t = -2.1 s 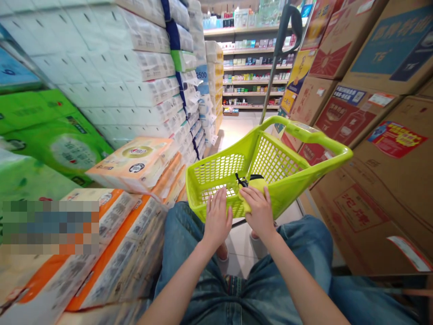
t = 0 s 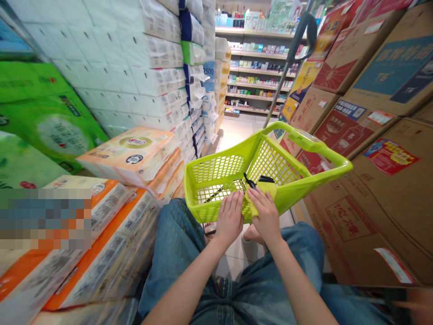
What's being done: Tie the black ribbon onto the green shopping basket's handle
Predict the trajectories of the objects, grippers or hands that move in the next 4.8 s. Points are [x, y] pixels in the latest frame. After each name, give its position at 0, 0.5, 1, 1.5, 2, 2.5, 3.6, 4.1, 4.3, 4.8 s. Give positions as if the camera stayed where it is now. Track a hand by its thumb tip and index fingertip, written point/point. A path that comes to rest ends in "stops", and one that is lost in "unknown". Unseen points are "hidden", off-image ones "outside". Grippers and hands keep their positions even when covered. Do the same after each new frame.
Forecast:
yellow cloth with black ribbon trim: [262, 194] [298, 185] [282, 188] [271, 191] [307, 182] [263, 196] [267, 193] [301, 186] [262, 195] [321, 180]
right hand: [258, 213]/[245, 192] [285, 200]/[279, 181] [281, 206]/[267, 186] [263, 209]/[254, 188] [299, 199]/[289, 181] [256, 214]/[246, 192] [264, 214]/[251, 193] [285, 200]/[279, 181] [253, 212]/[245, 190] [310, 195]/[302, 178]

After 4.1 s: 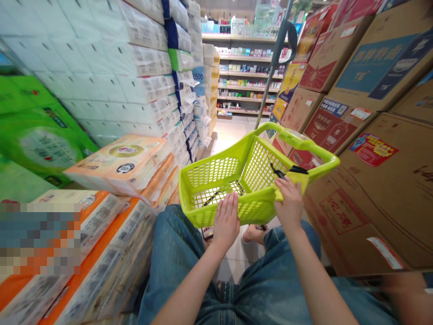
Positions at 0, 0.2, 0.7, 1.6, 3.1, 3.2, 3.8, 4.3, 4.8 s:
yellow cloth with black ribbon trim: [292, 183] [256, 195] [310, 177] [309, 177] [255, 194] [267, 190] [252, 196] [313, 175] [253, 197]
right hand: [278, 199]/[271, 180] [248, 213]/[238, 191] [301, 192]/[293, 176] [299, 191]/[291, 176] [252, 214]/[238, 196] [268, 210]/[252, 192] [247, 215]/[235, 195] [304, 190]/[296, 174] [248, 218]/[235, 197]

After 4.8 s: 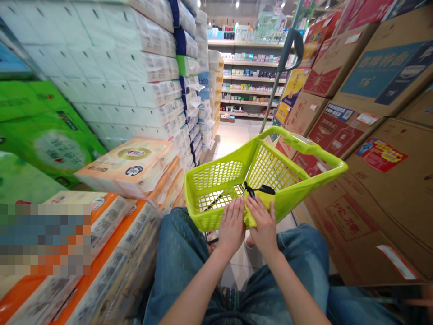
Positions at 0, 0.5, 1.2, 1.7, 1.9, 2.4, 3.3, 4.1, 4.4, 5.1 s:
yellow cloth with black ribbon trim: [260, 201] [324, 181] [308, 187] [267, 200] [265, 201] [311, 185] [318, 183] [323, 181] [287, 194] [328, 182]
right hand: [255, 223]/[243, 201] [309, 194]/[304, 178] [300, 203]/[291, 186] [262, 219]/[252, 198] [262, 220]/[249, 200] [295, 199]/[290, 182] [304, 197]/[299, 180] [313, 196]/[305, 181] [278, 211]/[268, 192] [316, 195]/[310, 182]

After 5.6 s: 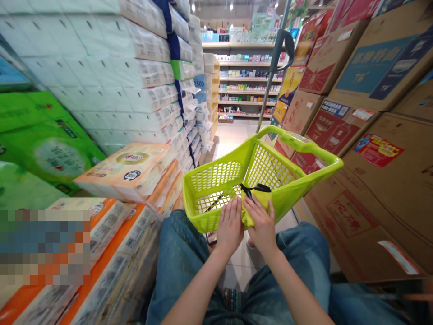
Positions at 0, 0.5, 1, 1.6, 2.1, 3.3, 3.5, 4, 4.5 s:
yellow cloth with black ribbon trim: [257, 200] [318, 178] [257, 201] [292, 188] [265, 197] [314, 180] [283, 191] [293, 189] [255, 200]
right hand: [253, 221]/[240, 201] [309, 191]/[302, 177] [253, 221]/[239, 202] [281, 205]/[272, 186] [270, 217]/[252, 199] [304, 194]/[298, 176] [275, 209]/[265, 189] [291, 206]/[278, 187] [252, 221]/[240, 198]

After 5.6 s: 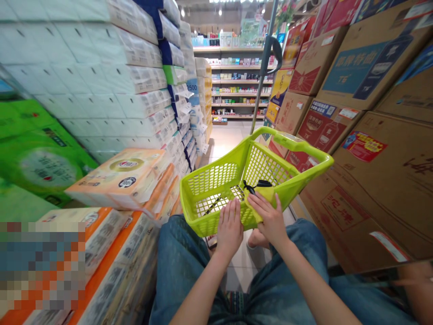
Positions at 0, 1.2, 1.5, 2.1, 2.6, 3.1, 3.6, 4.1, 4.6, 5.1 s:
green plastic shopping cart: [240, 183] [240, 183] [239, 184] [240, 184] [240, 184] [241, 183] [240, 183] [240, 185] [240, 181] [231, 184]
yellow cloth with black ribbon trim: [262, 198] [306, 177] [270, 193] [303, 179] [260, 199] [309, 179] [255, 199] [306, 176] [290, 177] [282, 181]
left hand: [239, 221]/[239, 200] [237, 221]/[239, 199] [236, 221]/[238, 199] [237, 221]/[239, 200] [237, 221]/[238, 200] [237, 222]/[239, 200] [236, 222]/[239, 199] [235, 222]/[240, 201] [223, 210]/[228, 192] [209, 213]/[215, 196]
right hand: [262, 218]/[246, 200] [298, 191]/[288, 179] [266, 209]/[255, 192] [299, 194]/[287, 179] [257, 219]/[244, 198] [302, 195]/[292, 179] [251, 220]/[236, 200] [304, 190]/[290, 179] [292, 192]/[279, 177] [284, 194]/[276, 181]

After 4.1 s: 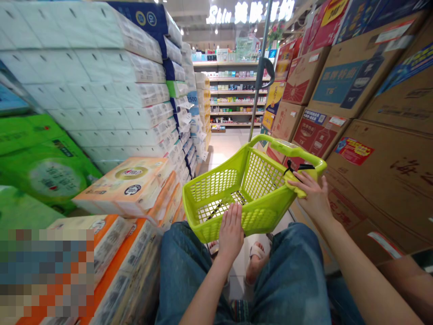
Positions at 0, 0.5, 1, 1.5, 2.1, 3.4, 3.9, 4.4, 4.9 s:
green plastic shopping cart: [241, 190] [240, 186] [232, 189] [234, 188] [233, 188] [234, 185] [234, 185] [230, 184] [228, 186]
yellow cloth with black ribbon trim: [301, 180] [287, 181] [280, 185] [289, 178] [289, 184] [244, 229] [259, 221] [305, 168] [273, 180]
left hand: [237, 226]/[241, 205] [225, 215]/[229, 197] [211, 218]/[217, 201] [220, 203]/[219, 202] [211, 198]/[208, 201] [228, 212]/[246, 212] [260, 207]/[267, 204] [263, 199]/[265, 180] [261, 198]/[263, 179]
right hand: [300, 193]/[287, 183] [289, 195]/[277, 181] [282, 197]/[274, 185] [290, 191]/[285, 176] [290, 198]/[285, 187] [255, 235]/[247, 218] [263, 249]/[255, 217] [309, 183]/[305, 163] [281, 195]/[265, 179]

